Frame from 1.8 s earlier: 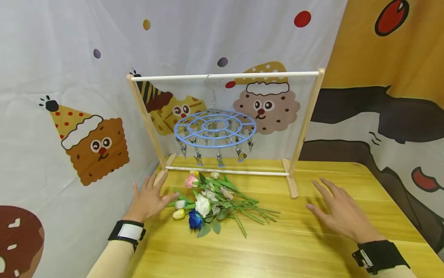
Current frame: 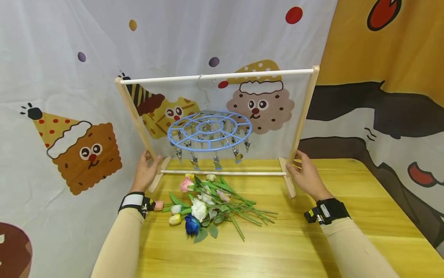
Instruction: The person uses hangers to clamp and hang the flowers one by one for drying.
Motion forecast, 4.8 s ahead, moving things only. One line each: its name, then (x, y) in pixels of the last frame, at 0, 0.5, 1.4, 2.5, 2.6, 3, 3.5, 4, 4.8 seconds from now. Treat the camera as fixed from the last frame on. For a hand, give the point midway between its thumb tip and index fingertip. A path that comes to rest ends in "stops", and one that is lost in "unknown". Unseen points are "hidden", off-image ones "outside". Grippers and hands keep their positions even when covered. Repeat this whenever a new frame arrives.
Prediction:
wooden rack with white rails: (216, 76) (223, 77) (247, 77) (268, 77) (270, 77) stops
round blue clip hanger: (210, 130) (214, 129) (239, 131) (257, 133) (258, 133) (259, 135) stops
left hand: (153, 153) (158, 154) (169, 158) (182, 160) (183, 160) (184, 161) (183, 164) (182, 167) (182, 172)
right hand: (295, 157) (301, 157) (327, 160) (348, 163) (349, 163) (352, 163) (353, 164) (354, 166) (346, 178)

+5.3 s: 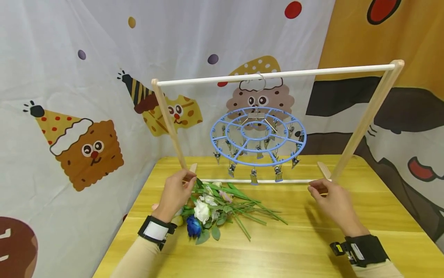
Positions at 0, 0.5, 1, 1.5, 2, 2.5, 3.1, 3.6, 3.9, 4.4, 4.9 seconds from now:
pink rose: (205, 192) (205, 192) (205, 192) (205, 192) (200, 193) (198, 194) (192, 202) (242, 193) (242, 188) (248, 203) (252, 200)
left hand: (198, 179) (221, 193) (238, 204) (243, 205) (239, 201) (237, 200) (237, 197) (239, 191) (242, 186) (251, 187) (253, 189)
right hand: (313, 189) (278, 202) (255, 207) (250, 212) (255, 209) (263, 207) (280, 200) (289, 182) (275, 176) (264, 177) (259, 176)

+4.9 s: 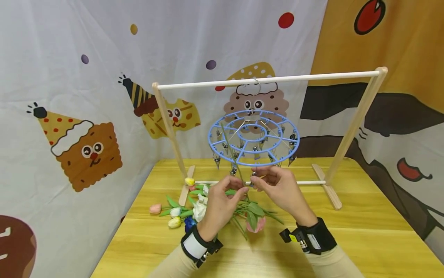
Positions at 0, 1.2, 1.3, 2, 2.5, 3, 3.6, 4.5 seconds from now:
pink rose: (247, 194) (250, 191) (250, 191) (250, 190) (253, 190) (252, 185) (264, 187) (264, 187)
left hand: (249, 188) (253, 191) (254, 191) (252, 190) (251, 191) (248, 190) (242, 199) (239, 220)
right hand: (255, 176) (255, 174) (255, 174) (254, 173) (253, 176) (253, 176) (262, 182) (253, 209)

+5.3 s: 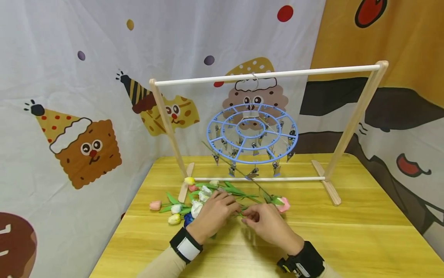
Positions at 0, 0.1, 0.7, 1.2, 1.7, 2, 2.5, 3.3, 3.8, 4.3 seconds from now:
cream white tulip: (232, 190) (232, 190) (234, 190) (225, 192) (221, 193) (217, 185) (216, 184) (218, 182) (210, 187) (220, 192)
left hand: (240, 213) (240, 212) (222, 197) (217, 199) (216, 209) (219, 213) (224, 204) (222, 188) (218, 181) (221, 180)
right hand: (244, 219) (246, 219) (254, 216) (261, 213) (265, 209) (266, 209) (264, 208) (262, 196) (254, 176) (244, 174)

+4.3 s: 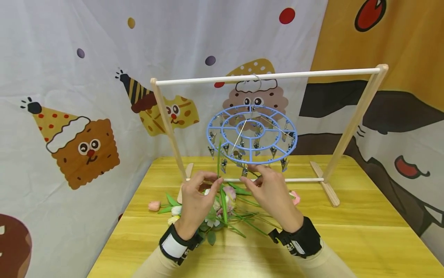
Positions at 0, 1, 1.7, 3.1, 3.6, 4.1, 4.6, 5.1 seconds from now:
cream white tulip: (222, 193) (228, 191) (236, 192) (250, 190) (259, 189) (259, 189) (258, 190) (260, 183)
left hand: (223, 180) (231, 185) (237, 186) (249, 190) (255, 189) (255, 189) (253, 190) (251, 194)
right hand: (246, 174) (251, 185) (251, 175) (257, 172) (257, 172) (257, 173) (257, 173) (264, 173)

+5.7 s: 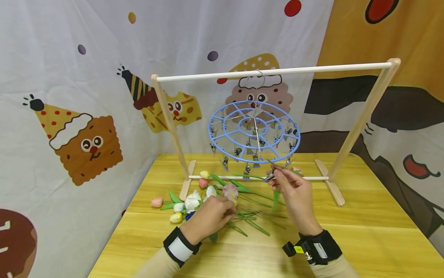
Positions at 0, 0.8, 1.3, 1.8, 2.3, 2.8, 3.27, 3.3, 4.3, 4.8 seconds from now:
white rose: (193, 201) (193, 201) (191, 198) (198, 197) (227, 209) (237, 212) (238, 213) (238, 213) (236, 207) (237, 206)
left hand: (238, 217) (230, 222) (232, 212) (240, 203) (241, 200) (245, 199) (244, 203) (243, 203) (236, 193) (236, 193)
right hand: (278, 170) (287, 167) (289, 178) (258, 205) (265, 192) (255, 185) (249, 182) (249, 182) (253, 176) (253, 172)

